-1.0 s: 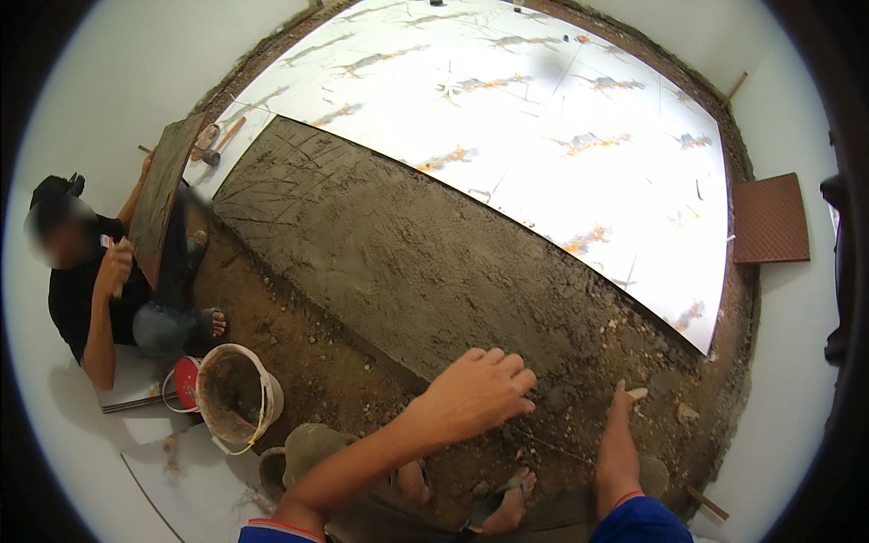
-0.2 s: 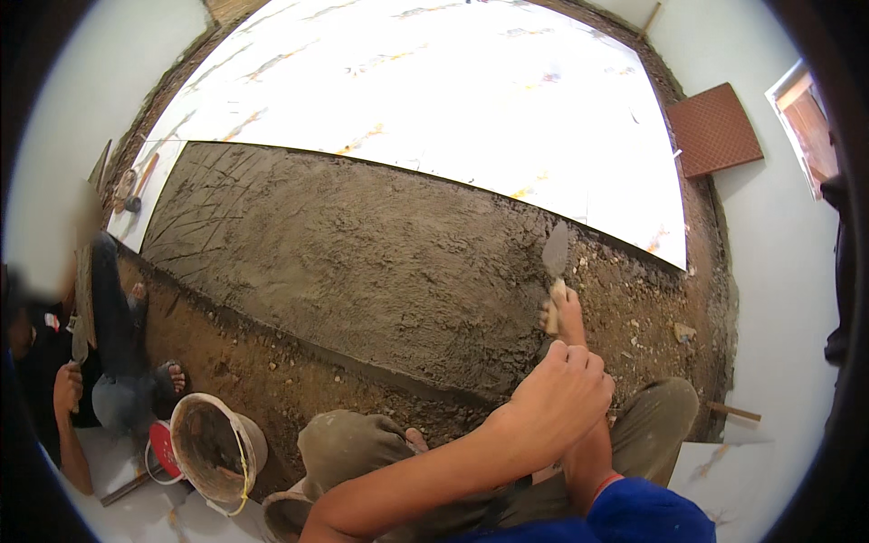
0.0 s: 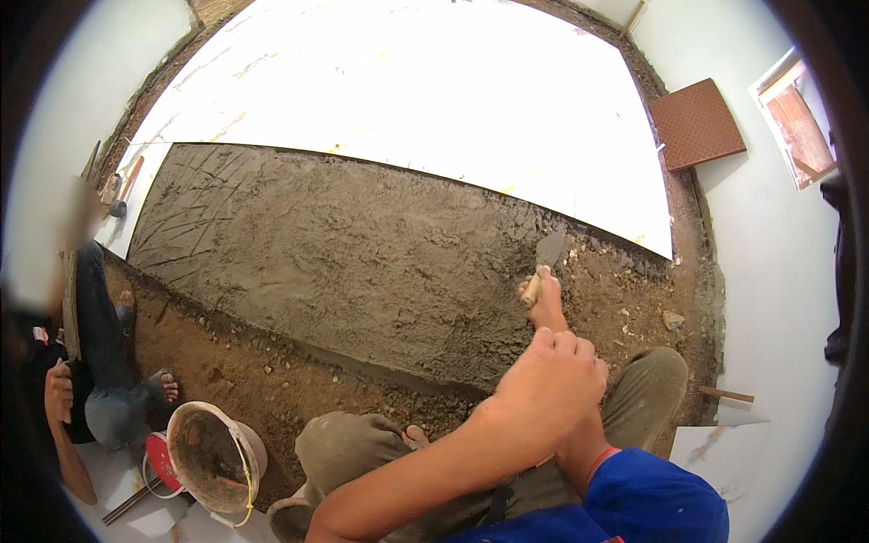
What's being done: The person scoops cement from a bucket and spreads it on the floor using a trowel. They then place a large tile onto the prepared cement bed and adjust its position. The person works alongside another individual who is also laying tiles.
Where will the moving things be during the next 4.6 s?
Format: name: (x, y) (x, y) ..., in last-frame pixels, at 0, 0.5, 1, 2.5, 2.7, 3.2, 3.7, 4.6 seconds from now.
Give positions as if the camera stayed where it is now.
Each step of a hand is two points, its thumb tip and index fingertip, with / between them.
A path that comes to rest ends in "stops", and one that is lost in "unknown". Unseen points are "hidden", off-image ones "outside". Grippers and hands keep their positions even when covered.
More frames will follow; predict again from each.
pointed steel trowel with wooden handle: (546, 259) (466, 224) (404, 206) (396, 172) (402, 173) (393, 182) (401, 188) (355, 202)
left hand: (569, 389)/(578, 370) (572, 379)/(569, 360) (560, 362)/(558, 348) (279, 394)/(282, 409) stops
right hand: (538, 265)/(535, 269) (448, 233)/(452, 240) (400, 213)/(406, 219) (409, 213)/(413, 197) (421, 215)/(425, 198) (420, 216)/(421, 200) (423, 214)/(426, 199) (347, 205)/(349, 215)

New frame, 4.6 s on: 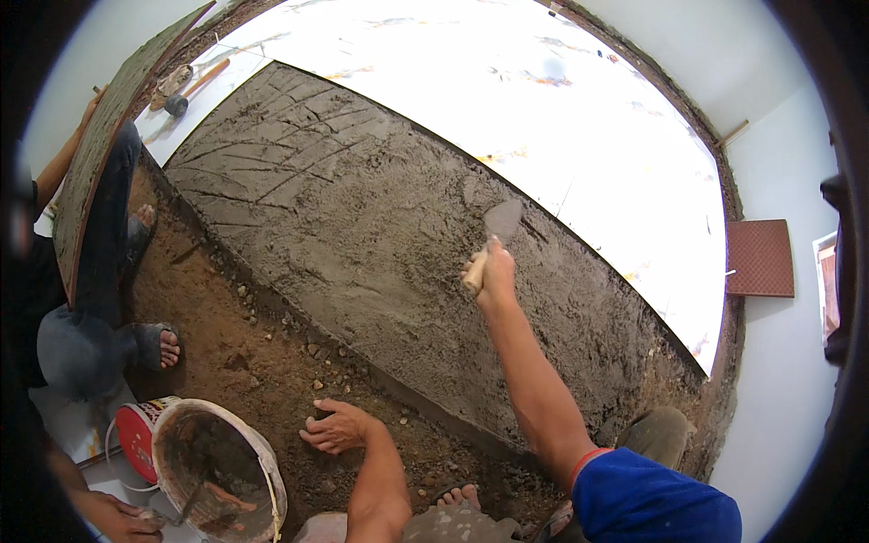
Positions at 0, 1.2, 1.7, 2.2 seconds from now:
pointed steel trowel with wooden handle: (497, 231) (439, 183) (374, 187) (425, 176)
right hand: (488, 231)/(482, 241) (432, 201)/(439, 204) (372, 199)/(373, 213) (419, 193)/(430, 204)

